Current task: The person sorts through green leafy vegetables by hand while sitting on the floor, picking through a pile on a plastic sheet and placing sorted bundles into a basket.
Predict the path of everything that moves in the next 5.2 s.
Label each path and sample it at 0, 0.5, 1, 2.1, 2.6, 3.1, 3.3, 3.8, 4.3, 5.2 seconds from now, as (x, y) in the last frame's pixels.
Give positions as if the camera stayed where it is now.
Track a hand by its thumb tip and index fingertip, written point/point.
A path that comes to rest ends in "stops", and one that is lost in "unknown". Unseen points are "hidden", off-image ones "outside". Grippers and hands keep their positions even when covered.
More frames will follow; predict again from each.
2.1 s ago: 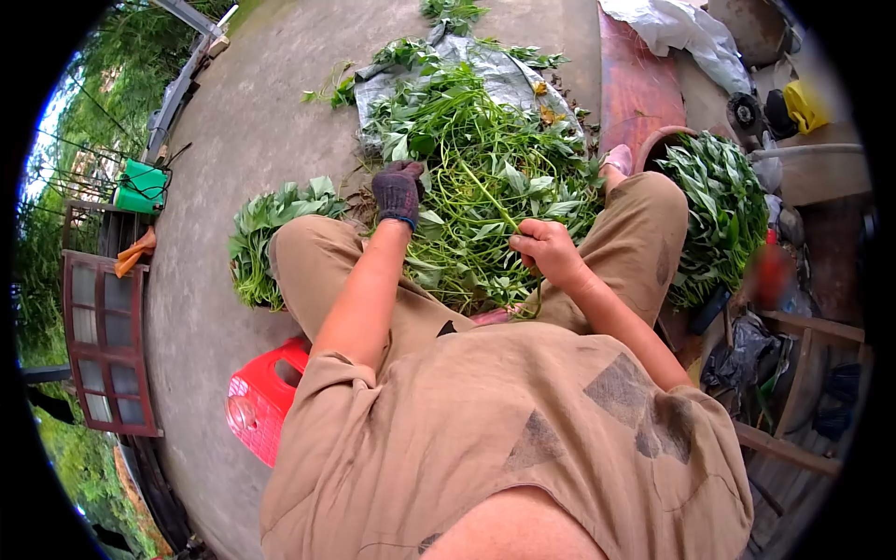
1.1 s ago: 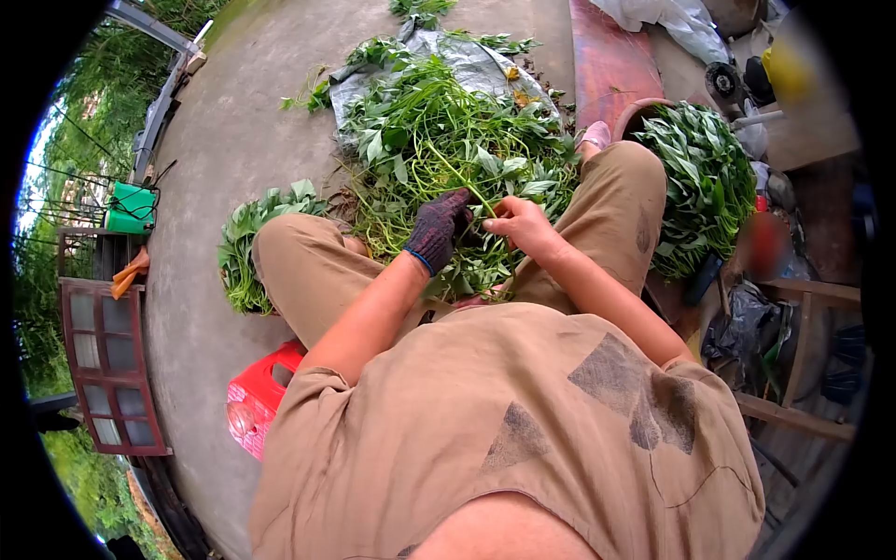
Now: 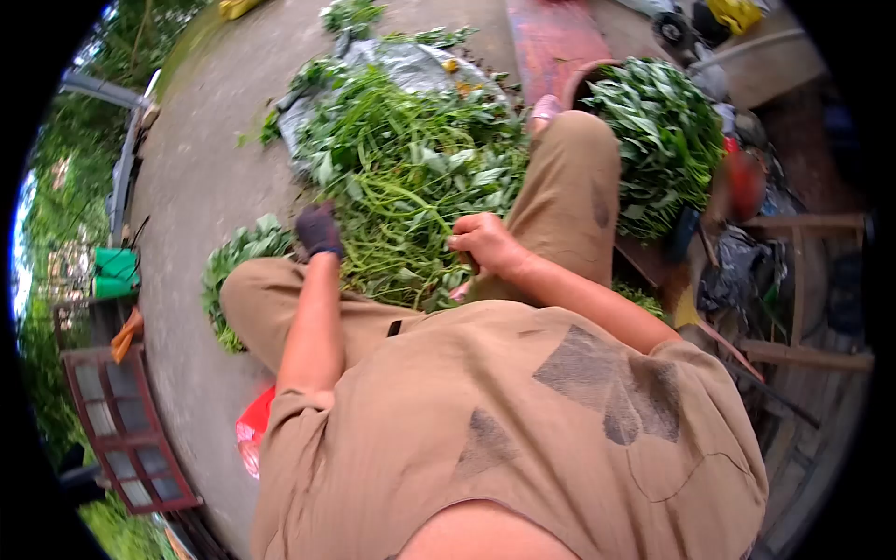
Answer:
bunch of leafy green shoots: (333, 231) (405, 242) (396, 249) (373, 257) (399, 267) (375, 244) (299, 245) (274, 253) (279, 240) (271, 247)
long green vine stem: (417, 203) (385, 197) (393, 201) (405, 212) (412, 214) (389, 210) (402, 204) hidden hidden hidden
curved leafy vine stem: hidden hidden hidden hidden hidden hidden hidden hidden (369, 177) (354, 106)
left hand: (338, 199)/(335, 211) (388, 202)/(408, 202) (407, 214)/(412, 217) (383, 219)/(383, 226) (409, 237)/(412, 240) (390, 253)/(389, 246) (301, 224)/(313, 220) (254, 236)/(266, 230) (276, 217)/(290, 213) (272, 216)/(277, 216)
right hand: (448, 239)/(453, 246) (433, 223)/(436, 235) (431, 221)/(438, 231) (436, 237)/(437, 240) (433, 220)/(433, 216) (404, 201)/(405, 202) (412, 201)/(414, 201) (363, 236)/(366, 233) (378, 205)/(382, 204) (376, 104)/(369, 114)

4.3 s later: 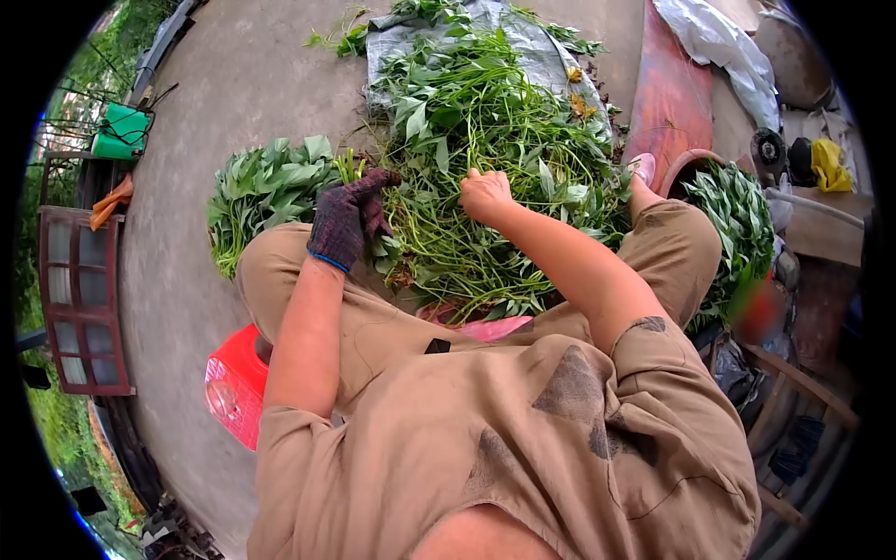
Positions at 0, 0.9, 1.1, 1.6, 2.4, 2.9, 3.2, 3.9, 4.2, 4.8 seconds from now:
bunch of leafy green shoots: (368, 207) (360, 218) (452, 241) (490, 226) (477, 217) (501, 239) (472, 224) (508, 266) (484, 252) (478, 247)
curved leafy vine stem: (472, 161) (603, 145) (554, 207) (542, 208) (545, 215) (548, 201) (540, 205) (553, 231) (535, 236) (529, 236)
left hand: (377, 178)/(394, 180) (381, 182)/(386, 183) (472, 210)/(475, 211) (518, 205)/(515, 205) (487, 171)/(497, 173) (515, 199)/(528, 208) (494, 192)/(493, 197) (542, 254)/(535, 247) (523, 230)/(505, 225) (503, 216)/(486, 222)
right hand: (470, 196)/(472, 196) (633, 170)/(610, 167) (595, 220)/(576, 209) (552, 238)/(558, 229) (569, 229)/(556, 243) (572, 216)/(561, 224) (570, 225)/(560, 231) (537, 274)/(545, 286) (543, 265)/(546, 277) (539, 265)/(542, 270)

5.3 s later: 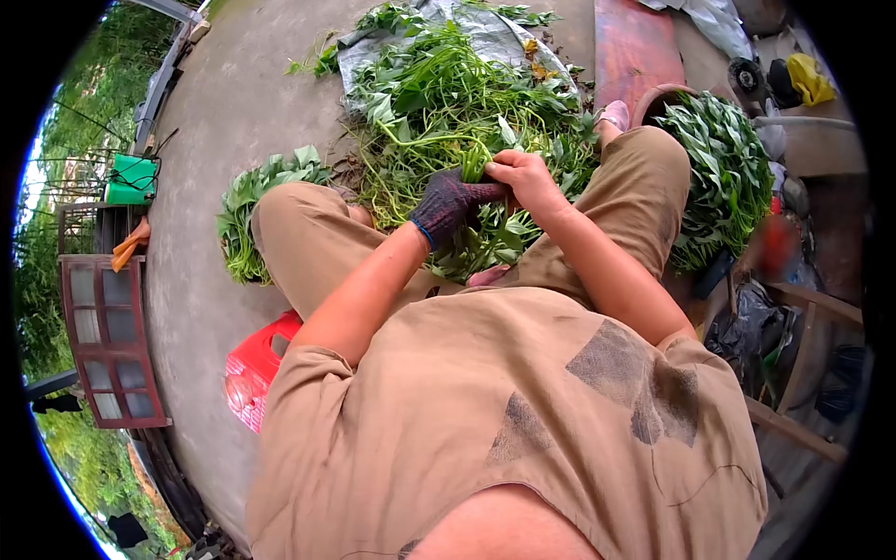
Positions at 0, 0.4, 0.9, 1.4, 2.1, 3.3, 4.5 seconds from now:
bunch of leafy green shoots: (470, 207) (436, 190) (471, 202) (449, 192) (337, 186) (304, 183) (356, 193)
left hand: (504, 190)/(496, 192) (448, 162)/(443, 165) (486, 187)/(483, 183) (472, 187)/(470, 191) (340, 158)/(351, 161) (277, 151)/(289, 139) (362, 155)/(365, 168)
right hand: (488, 166)/(486, 175) (506, 159)/(504, 166) (500, 175)/(494, 146) (498, 162)/(489, 155) (509, 95)/(513, 98) (502, 240)/(502, 229) (478, 189)/(480, 177)

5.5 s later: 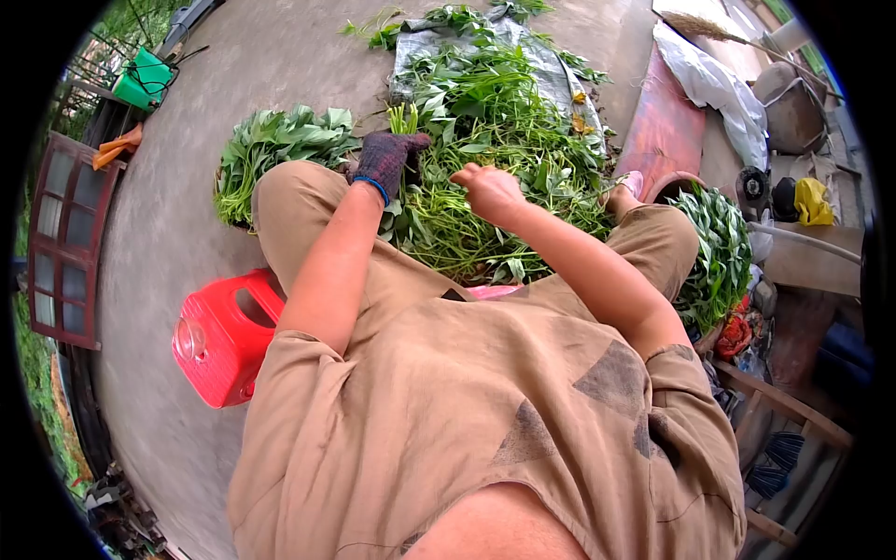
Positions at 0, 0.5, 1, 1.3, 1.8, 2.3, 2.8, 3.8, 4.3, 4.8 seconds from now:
bunch of leafy green shoots: (402, 165) (400, 163) (403, 143) (482, 185) (479, 163) (511, 188) (501, 186) (507, 209) (456, 165) (481, 201)
thin leafy green stem: hidden (506, 177) (535, 166) (524, 182) (539, 160) (539, 181) (541, 185) (532, 193) (545, 182) hidden
left hand: (426, 135)/(425, 145) (423, 131)/(420, 142) (431, 120)/(426, 115) (513, 155)/(505, 157) (500, 139)/(490, 137) (527, 172)/(534, 163) (527, 172)/(519, 177) (539, 209)/(535, 202) (483, 149)/(479, 156) (515, 189)/(505, 192)
right hand: (474, 194)/(453, 181) (514, 185)/(511, 177) (564, 176)/(573, 170) (527, 208)/(537, 202) (555, 189)/(565, 187) (538, 200)/(541, 181) (551, 197)/(552, 188) (532, 199)/(530, 196) (559, 200)/(559, 176) (536, 202)/(531, 194)

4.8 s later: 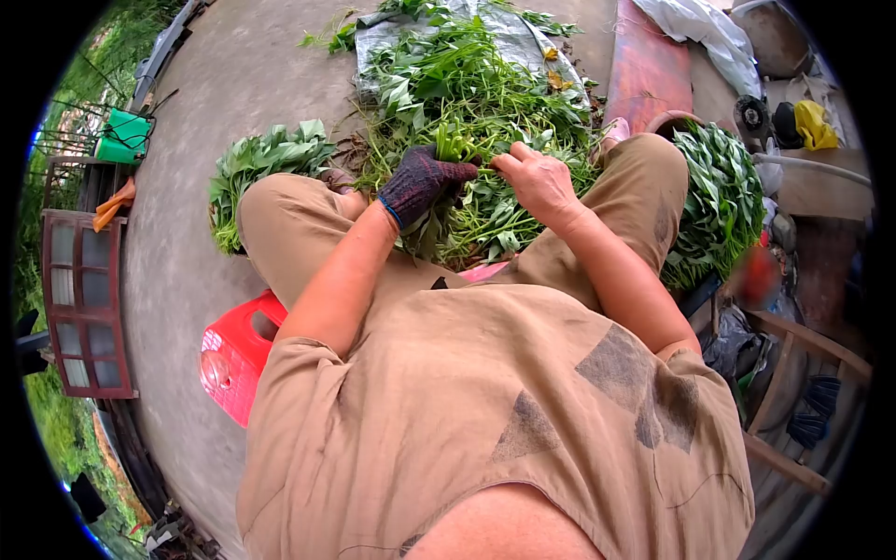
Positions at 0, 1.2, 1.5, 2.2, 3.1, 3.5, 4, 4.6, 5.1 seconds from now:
bunch of leafy green shoots: (445, 185) (390, 166) (406, 181) (392, 176) (445, 198) (442, 194) (449, 199) (439, 197) (383, 155)
branching leafy vine stem: hidden hidden hidden hidden hidden (533, 172) (532, 167) (551, 46) (521, 143)
left hand: (477, 165)/(469, 170) (381, 132)/(393, 127) (391, 128)/(409, 135) (389, 127)/(395, 125) (471, 178)/(468, 183) (472, 175)/(467, 178) (477, 178)/(474, 180) (461, 193)/(449, 192) (384, 120)/(391, 113)
right hand: (506, 172)/(500, 165) (403, 195)/(410, 180) (413, 197)/(410, 196) (539, 137)/(536, 132) (557, 114)/(555, 104) (550, 151)/(555, 152) (537, 153)/(539, 154) (589, 42)/(586, 36) (525, 133)/(524, 132)

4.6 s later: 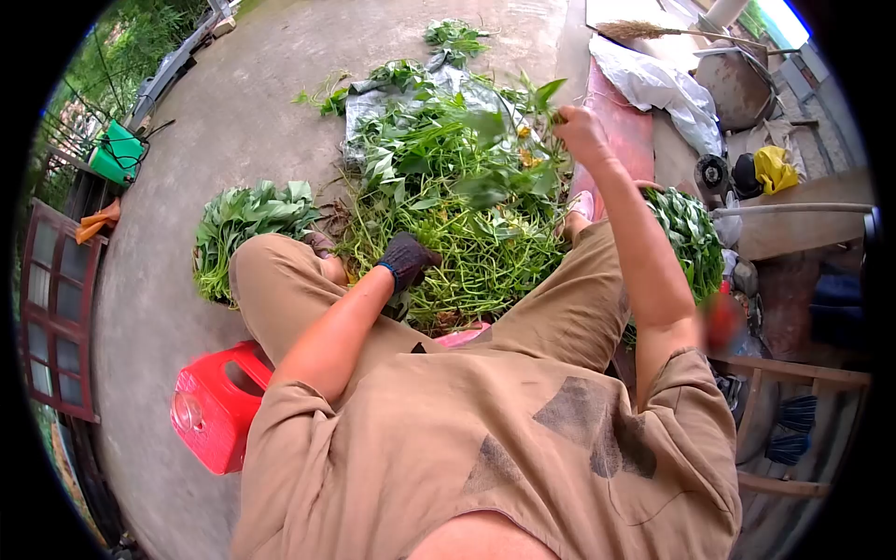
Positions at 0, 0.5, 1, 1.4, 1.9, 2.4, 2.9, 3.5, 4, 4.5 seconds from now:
bunch of leafy green shoots: (417, 269) (373, 227) (431, 237) (447, 240) (452, 247) (438, 245) (425, 250) (393, 231) (450, 257) (451, 259)
branching leafy vine stem: (525, 133) (493, 222) (466, 239) (465, 235) (466, 228) (462, 238) (465, 218) (516, 190) (468, 213) (463, 214)
left hand: (437, 265)/(426, 264) (377, 195)/(383, 190) (445, 213)/(446, 205) (449, 210)/(453, 197) (466, 238)/(466, 217) (449, 236)/(446, 225) (426, 229)/(432, 237) (363, 204)/(368, 200) (465, 229)/(465, 226) (457, 225)/(465, 226)
right hand: (558, 128)/(556, 123) (498, 214)/(496, 213) (468, 239)/(473, 236) (466, 240)/(473, 243) (472, 234)/(477, 238) (467, 246)/(470, 241) (488, 223)/(493, 218) (532, 200)/(535, 202) (480, 230)/(484, 233) (477, 244)/(476, 247)

